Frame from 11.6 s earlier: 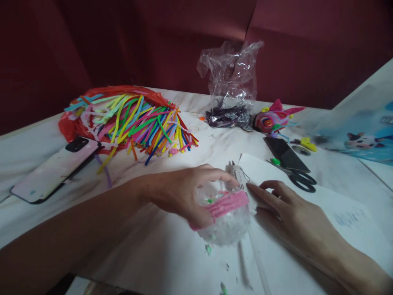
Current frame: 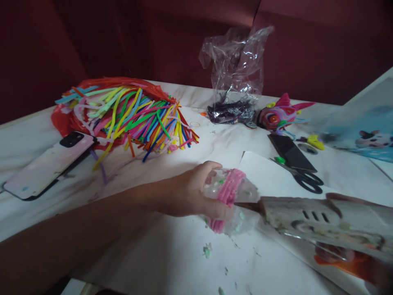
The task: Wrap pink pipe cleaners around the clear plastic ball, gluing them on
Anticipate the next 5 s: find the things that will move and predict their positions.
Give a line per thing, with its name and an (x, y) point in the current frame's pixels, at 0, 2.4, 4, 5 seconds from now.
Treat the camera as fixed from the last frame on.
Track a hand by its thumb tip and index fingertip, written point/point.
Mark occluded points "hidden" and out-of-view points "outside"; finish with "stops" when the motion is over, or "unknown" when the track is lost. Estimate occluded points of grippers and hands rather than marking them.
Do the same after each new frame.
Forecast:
clear plastic ball with pink pipe cleaner band: (232, 202) (226, 206) (234, 198) (195, 229)
white hot glue gun: hidden hidden (314, 198) (242, 187)
left hand: (235, 220)/(227, 176) (238, 215)/(229, 178) (224, 204)/(240, 163) (169, 263)/(212, 167)

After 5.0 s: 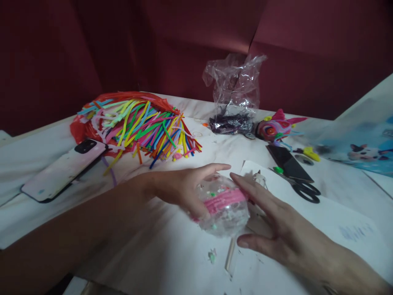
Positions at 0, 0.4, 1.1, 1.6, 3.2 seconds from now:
clear plastic ball with pink pipe cleaner band: (222, 207) (216, 202) (221, 200) (222, 198) (213, 191)
left hand: (210, 225)/(229, 167) (209, 210)/(220, 170) (213, 207)/(223, 170) (220, 199)/(221, 165) (210, 188)/(220, 164)
right hand: (255, 213)/(261, 182) (227, 219)/(226, 179) (231, 216)/(231, 178) (234, 214)/(236, 176) (226, 209)/(229, 166)

